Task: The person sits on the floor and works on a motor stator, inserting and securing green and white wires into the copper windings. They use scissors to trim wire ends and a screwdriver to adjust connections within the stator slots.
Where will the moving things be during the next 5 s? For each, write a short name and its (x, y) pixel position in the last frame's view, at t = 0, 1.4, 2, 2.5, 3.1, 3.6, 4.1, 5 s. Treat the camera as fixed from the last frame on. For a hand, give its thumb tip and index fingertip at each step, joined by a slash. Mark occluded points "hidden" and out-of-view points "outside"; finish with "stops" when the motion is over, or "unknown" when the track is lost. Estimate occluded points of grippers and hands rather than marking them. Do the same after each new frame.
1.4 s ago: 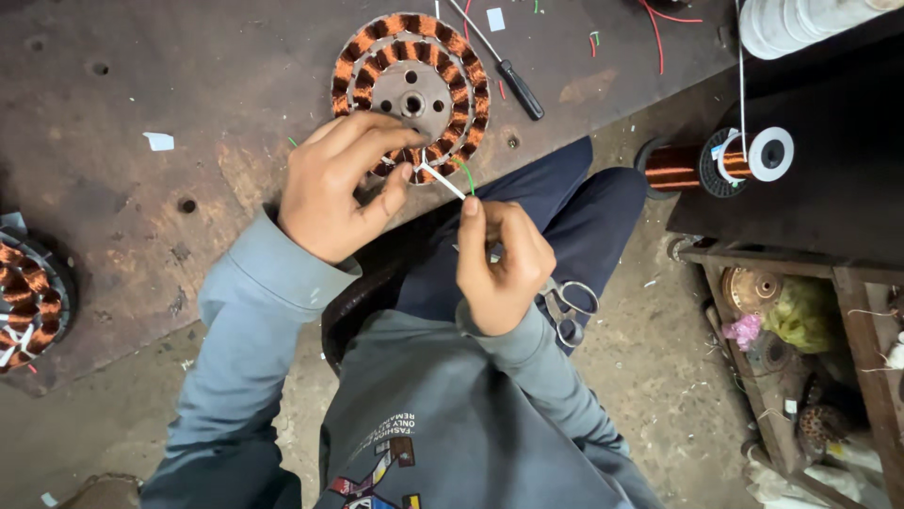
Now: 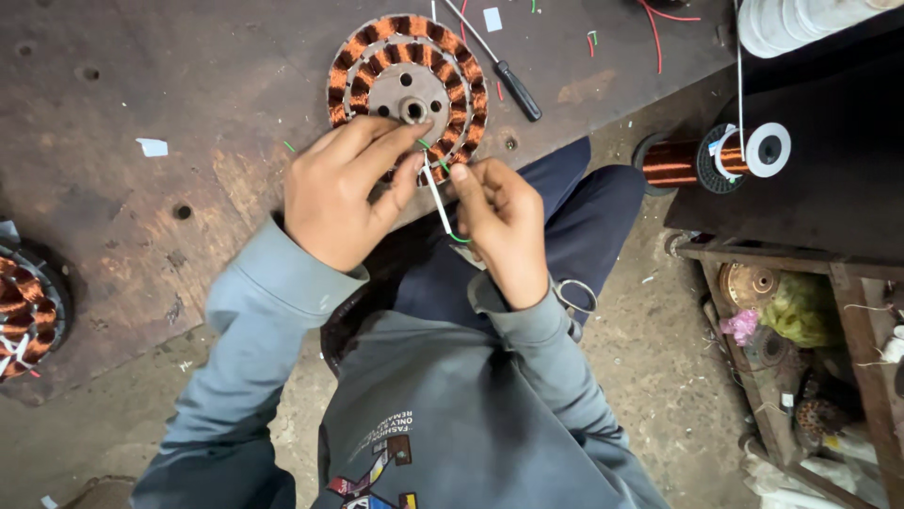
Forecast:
copper-wound motor stator: (408, 96) (407, 112) (404, 110) (409, 113) (407, 113) (409, 113) (401, 117) (410, 112)
green wire with white sleeve: (452, 226) (419, 170) (439, 137) (442, 140) (436, 138) (437, 142) (431, 138) (438, 125)
left hand: (417, 157)/(418, 125) (396, 220)/(399, 196) (367, 203)/(367, 188) (378, 198)/(365, 185) (389, 204)/(372, 191) (382, 190)/(363, 185) (388, 204)/(360, 188) (391, 196)/(376, 190)
right hand: (459, 172)/(458, 197) (436, 147)/(445, 139) (477, 119)/(479, 115) (476, 127)/(477, 121) (467, 135)/(469, 130) (466, 133)/(469, 128) (465, 129)/(471, 124) (475, 113)/(478, 107)

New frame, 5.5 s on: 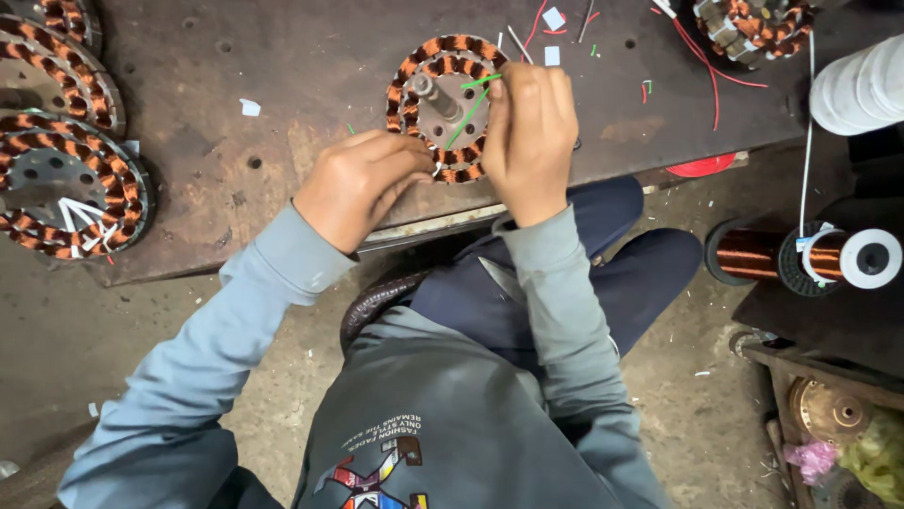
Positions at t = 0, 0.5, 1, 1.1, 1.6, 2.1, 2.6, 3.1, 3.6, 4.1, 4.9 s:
green wire with white sleeve: (473, 109) (469, 111) (448, 120) (449, 120) (441, 117) (459, 106) (457, 101) (460, 116) (473, 111) stops
black-handled screwdriver: (523, 49) (523, 49) (523, 49) (523, 49) (523, 49) (523, 49) (523, 49) (542, 105) (553, 201) (515, 249) (524, 255)
left hand: (425, 179)/(421, 159) (434, 184)/(423, 168) (397, 166)/(397, 154) (400, 164)/(399, 149) (397, 156)/(395, 143) (397, 162)/(401, 146) (398, 173)/(403, 146) (389, 193)/(397, 158) (418, 194)/(434, 165) (430, 151)/(428, 104) (423, 152)/(425, 100)
right hand: (502, 82)/(504, 72) (500, 77)/(503, 72) (471, 91)/(482, 86) (467, 87)/(474, 77) (456, 85)/(463, 75) (481, 63)/(488, 69) (480, 68)/(488, 76) (532, 95)/(546, 81) (565, 221)/(584, 221) (518, 269)/(534, 268) (529, 282)/(548, 280)

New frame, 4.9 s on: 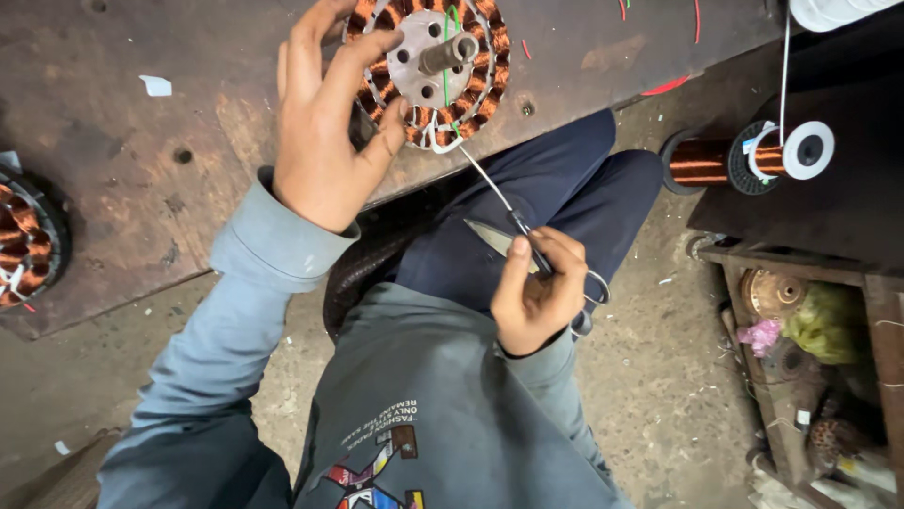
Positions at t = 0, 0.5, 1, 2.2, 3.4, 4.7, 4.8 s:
copper-wound motor stator: (428, 64) (422, 67) (429, 68) (435, 73) (449, 70) (432, 75) (432, 83)
black-handled screwdriver: (516, 219) (493, 206) (489, 207) (496, 211) (520, 224) (527, 239) (588, 215)
left hand: (387, 113)/(382, 50) (393, 86)/(352, 7) (396, 57)/outside (404, 63)/(362, 10) (426, 80)/(388, 13) (401, 38)/outside (405, 34)/outside
right hand: (521, 245)/(542, 242) (496, 227)/(509, 235) (485, 227)/(496, 235) (515, 214)/(496, 200) (525, 213)/(518, 214) (531, 229)/(534, 227) (567, 209)/(572, 206)

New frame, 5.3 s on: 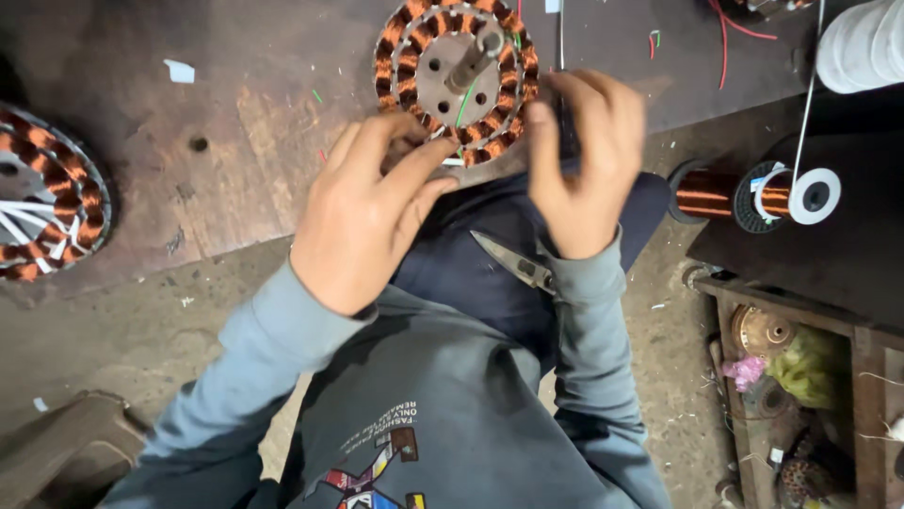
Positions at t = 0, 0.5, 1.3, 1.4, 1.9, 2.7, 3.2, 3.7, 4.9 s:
copper-wound motor stator: (456, 79) (451, 84) (453, 76) (454, 78) (449, 80) (467, 62) (467, 67) (476, 72) (478, 75)
black-handled screwdriver: (562, 85) (585, 67) stops
left hand: (444, 189)/(440, 145) (416, 169)/(410, 153) (402, 170)/(411, 146) (395, 171)/(408, 147) (410, 177)/(405, 152) (411, 139)/(400, 120) (414, 146)/(400, 126) (416, 141)/(414, 103) (404, 135)/(402, 93)
right hand: (541, 103)/(556, 79) (482, 141)/(506, 118) (486, 150)/(512, 119) (486, 152)/(512, 120) (487, 148)/(509, 121) (473, 159)/(502, 138) (467, 169)/(492, 150) (463, 168)/(485, 155) (456, 177)/(484, 158)

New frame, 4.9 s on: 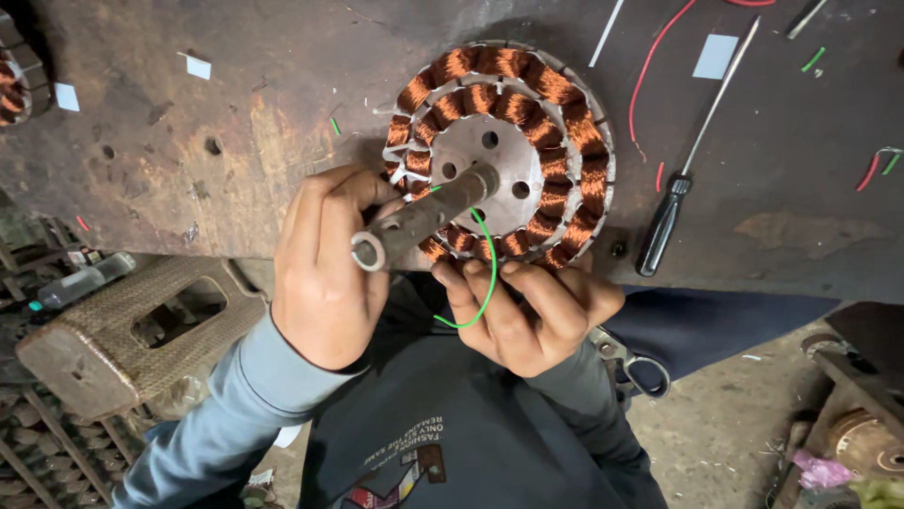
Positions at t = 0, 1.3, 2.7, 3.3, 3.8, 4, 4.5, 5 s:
copper-wound motor stator: (499, 158) (490, 165) (490, 160) (492, 162) (500, 184) (506, 168) (509, 180) (480, 173)
green wire with white sleeve: (493, 266) (493, 266) (493, 266) (484, 297) (421, 340) (469, 318) (508, 323) (487, 307)
left hand: (384, 218)/(379, 183) (351, 227)/(365, 183) (369, 196)/(373, 185) (383, 196)/(370, 192) (408, 229)/(393, 214) (427, 238)/(411, 227) (405, 257)/(424, 239) (399, 258)/(406, 233)
right hand: (448, 264)/(475, 264) (443, 264)/(472, 266) (449, 256)/(468, 264) (468, 242)/(492, 241) (442, 242)/(463, 248) (453, 219)/(479, 232) (468, 222)/(488, 229) (457, 220)/(472, 228)

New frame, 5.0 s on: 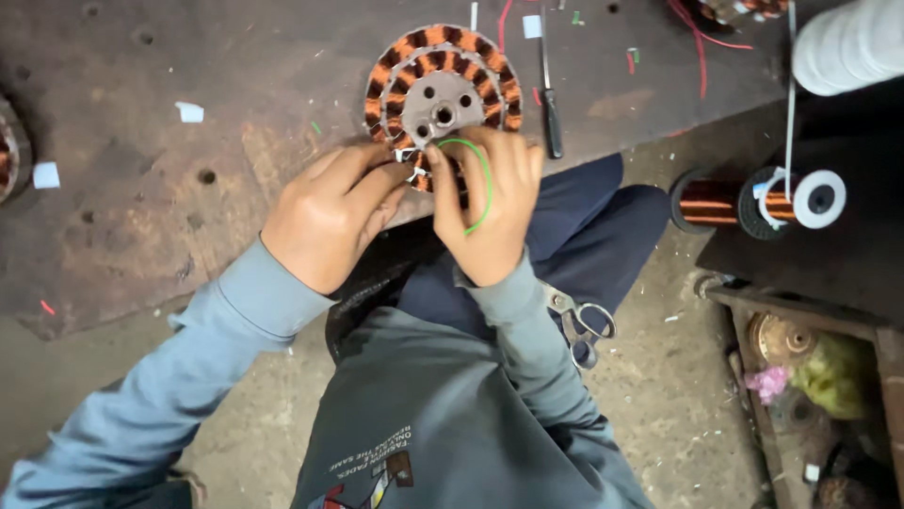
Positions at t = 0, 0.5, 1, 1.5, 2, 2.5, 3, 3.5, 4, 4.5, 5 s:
copper-wound motor stator: (442, 106) (439, 111) (442, 109) (446, 112) (448, 110) (448, 109) (442, 103) (445, 101) (450, 94) stops
green wire with white sleeve: (484, 164) (472, 163) (481, 164) (497, 166) (510, 167) (504, 163) (508, 157) (517, 166) (554, 147) (562, 171) (563, 164)
left hand: (399, 197)/(402, 169) (388, 189)/(387, 163) (384, 190)/(396, 161) (401, 183)/(400, 143) (406, 172)/(396, 156) (402, 173)/(395, 159) (405, 170)/(392, 161) (407, 167)/(395, 159) (410, 165)/(402, 148) (414, 160)/(405, 144) (410, 154)/(396, 141)
right hand: (434, 150)/(447, 150) (431, 149)/(441, 146) (442, 139)/(457, 136) (459, 139)/(470, 135) (473, 133)/(481, 132) (464, 127)/(475, 126) (466, 124)/(481, 122) (482, 135)/(498, 129) (524, 139)/(521, 127) (526, 165)/(533, 157) (541, 161)/(541, 152)

